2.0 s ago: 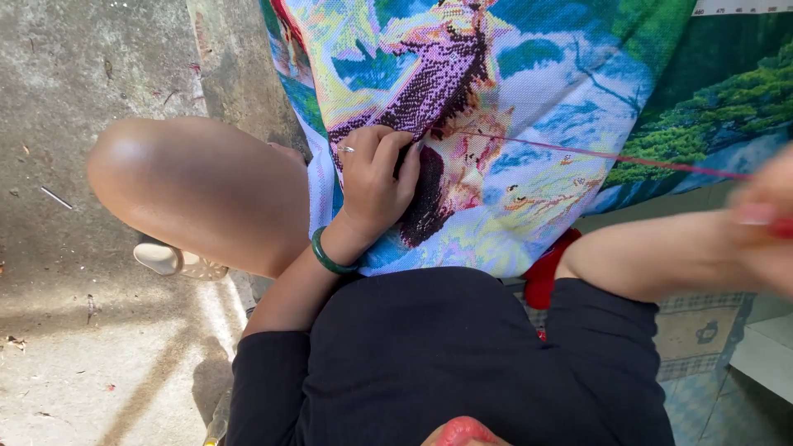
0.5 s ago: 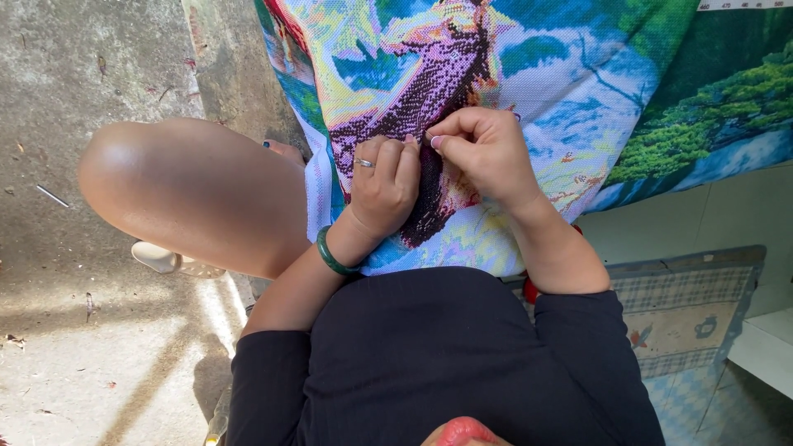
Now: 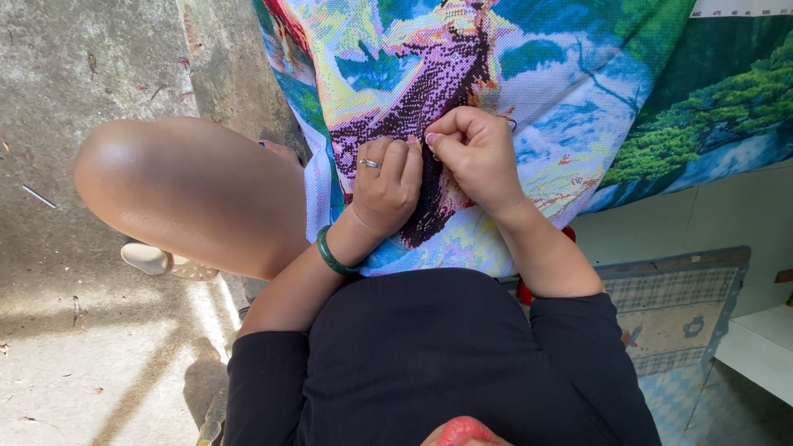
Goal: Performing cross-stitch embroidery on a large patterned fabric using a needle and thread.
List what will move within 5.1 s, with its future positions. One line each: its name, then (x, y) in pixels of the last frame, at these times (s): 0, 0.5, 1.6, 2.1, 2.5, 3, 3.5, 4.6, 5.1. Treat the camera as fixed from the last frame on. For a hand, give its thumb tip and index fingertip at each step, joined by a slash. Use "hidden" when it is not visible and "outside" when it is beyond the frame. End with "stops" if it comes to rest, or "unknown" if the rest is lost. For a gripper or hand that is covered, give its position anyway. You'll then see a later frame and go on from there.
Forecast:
needle with red thread: (424, 139) (426, 145) (427, 150) (421, 132) (492, 187) (617, 283) (430, 134) (435, 118) (437, 132)
left hand: (417, 135)/(417, 145) (418, 140)/(417, 139) (423, 148)/(418, 143) (416, 156)/(417, 142) (414, 147)/(414, 127) (406, 170)/(411, 168) (422, 139)/(413, 93) (421, 128)/(423, 115) (416, 126)/(423, 123)
right hand: (436, 139)/(427, 133) (429, 142)/(431, 138) (426, 145)/(431, 145) (429, 124)/(426, 128) unknown

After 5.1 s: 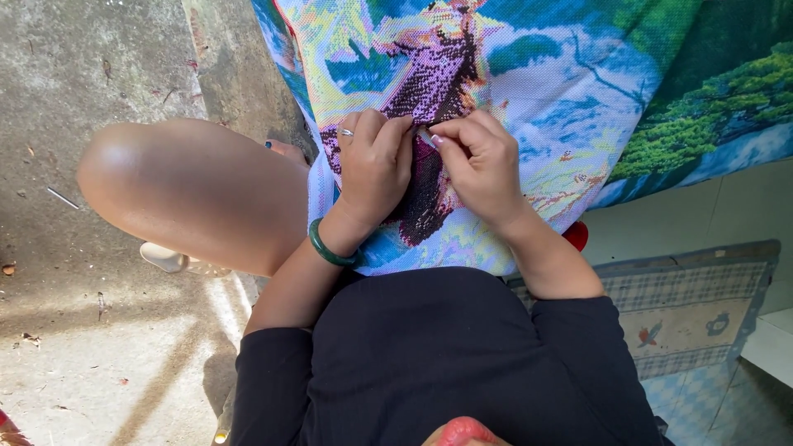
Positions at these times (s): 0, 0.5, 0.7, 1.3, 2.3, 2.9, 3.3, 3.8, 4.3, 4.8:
needle with red thread: (426, 129) (421, 129) (422, 129) (422, 128) (457, 88) (736, 134) (421, 136) stops
left hand: (406, 123)/(412, 120) (410, 122)/(413, 122) (410, 121)/(415, 123) (414, 116)/(414, 121) (405, 152)/(403, 128) (406, 127)/(407, 125) (404, 126)/(406, 128) (405, 130)/(410, 130) (406, 138)/(410, 131) (403, 137)/(408, 130)
right hand: (439, 137)/(431, 131) (430, 136)/(424, 128) (432, 137)/(424, 131) (435, 129)/(425, 126) (485, 116)/(484, 110) outside (431, 146)/(426, 139) (430, 147)/(422, 137) (431, 140)/(422, 136) (425, 138)/(422, 135)

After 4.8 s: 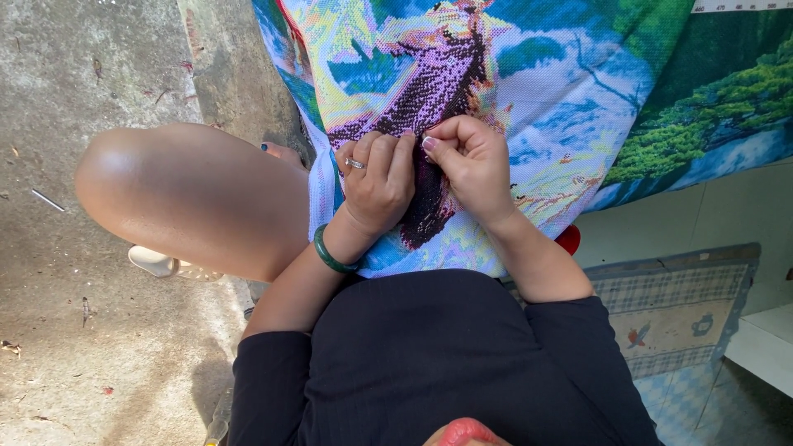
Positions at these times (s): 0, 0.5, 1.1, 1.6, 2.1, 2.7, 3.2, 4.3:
needle with red thread: (420, 140) (420, 144) (413, 136) (655, 364) (451, 183) (433, 165) (424, 143) (423, 142)
left hand: (410, 138)/(414, 132) (411, 141)/(412, 134) (413, 141)/(408, 130) (431, 130)/(406, 115) (410, 128)/(411, 138) (411, 135)/(403, 120) (411, 137)/(416, 144) (413, 143)/(417, 145)
right hand: (429, 140)/(426, 136) (421, 140)/(425, 141) (429, 123)/(426, 129) (789, 403)/(789, 408) (469, 186)/(459, 200) (448, 162)/(438, 169) (433, 149)/(427, 141) (435, 141)/(424, 139)

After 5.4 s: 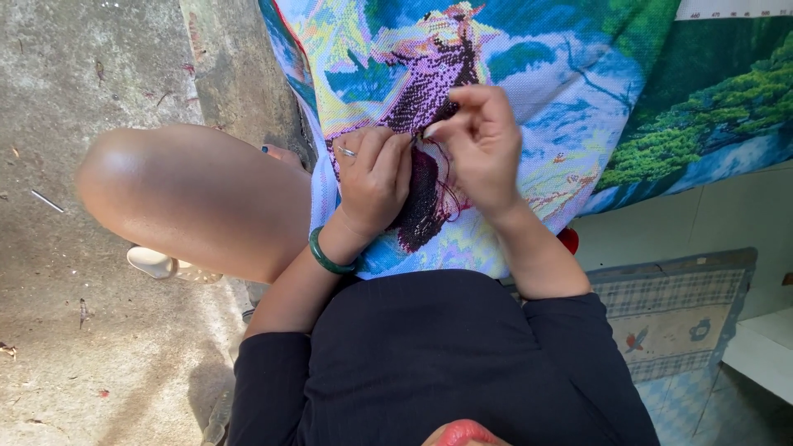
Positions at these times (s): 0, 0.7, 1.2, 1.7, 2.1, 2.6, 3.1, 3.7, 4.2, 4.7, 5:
needle with red thread: (423, 134) (624, 148) (469, 125) (421, 140) (421, 139) (422, 143) (424, 144) (425, 142) (416, 150) (660, 138) (419, 140)
right hand: (434, 120)/(450, 99) (755, 112)/(723, 113) (503, 118)/(487, 121) (433, 146)/(426, 138) (434, 143)/(423, 141) (434, 140)/(425, 144) (427, 141)/(426, 145) (428, 134)/(427, 143) (432, 139)/(420, 150) (745, 158)/(701, 138) (430, 147)/(423, 141)

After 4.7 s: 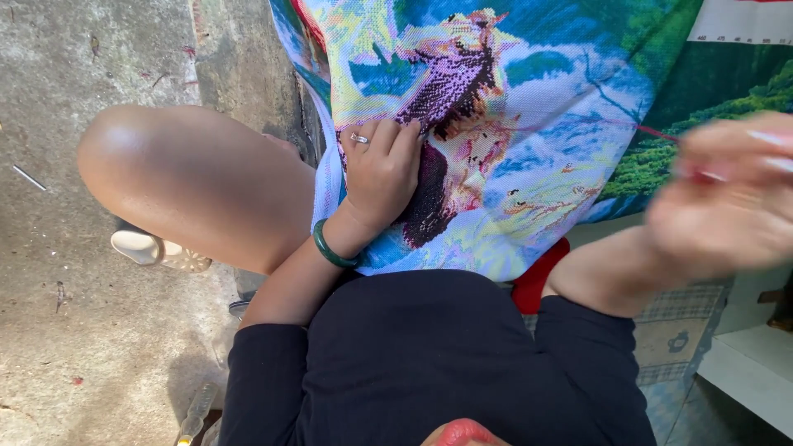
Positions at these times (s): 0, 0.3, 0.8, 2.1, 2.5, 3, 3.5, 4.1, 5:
needle with red thread: (679, 142) (430, 133) (428, 134) (601, 206) (544, 221) (430, 134) stops
left hand: (420, 130)/(416, 122) (412, 131)/(416, 126) (422, 129)/(423, 132) (410, 139)/(415, 106) (423, 145)/(424, 150) (410, 133)/(423, 122) (413, 138)/(417, 163) (416, 140)/(416, 168) (423, 146)/(416, 162)
right hand: (764, 166)/(720, 144) (441, 140)/(434, 134) (439, 140)/(430, 135) (700, 285)/(697, 261) (572, 267)/(567, 245) (438, 143)/(434, 133) (439, 145)/(431, 136) (440, 143)/(429, 137) (437, 136)/(436, 136)

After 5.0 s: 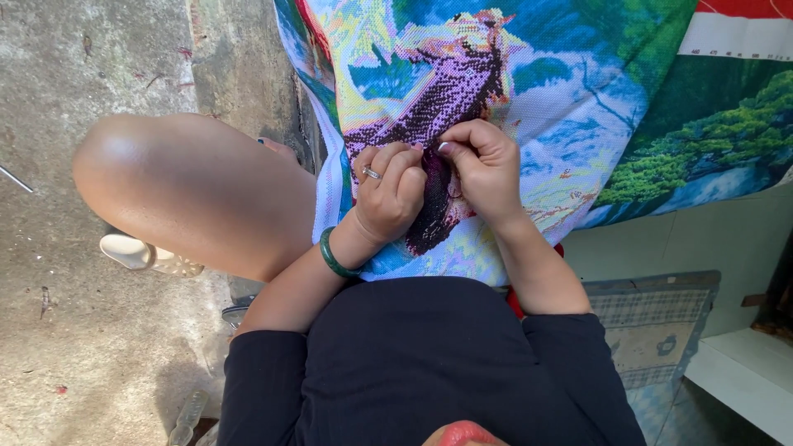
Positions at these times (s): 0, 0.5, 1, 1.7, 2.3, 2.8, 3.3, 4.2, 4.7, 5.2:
large patterned cross-stitch fabric: (503, 138) (504, 137) (503, 138) (508, 135) (507, 133) (500, 130) (493, 104) (491, 131) stops
needle with red thread: (436, 144) (436, 147) (437, 147) (424, 135) (543, 26) hidden hidden (455, 113) (428, 176) (429, 179)
left hand: (428, 157)/(421, 172) (417, 147)/(413, 177) (421, 149)/(412, 183) (424, 152)/(417, 173) (422, 158)/(411, 109) (409, 79)/(368, 9) unknown
right hand: (440, 146)/(439, 146) (437, 144)/(439, 146) (436, 144)/(440, 148) (432, 125)/(430, 131) (579, 16)/(580, 13) (541, 16)/(558, 8) (523, 19)/outside (455, 106)/(457, 102) (434, 168)/(432, 175) (433, 180)/(429, 179)

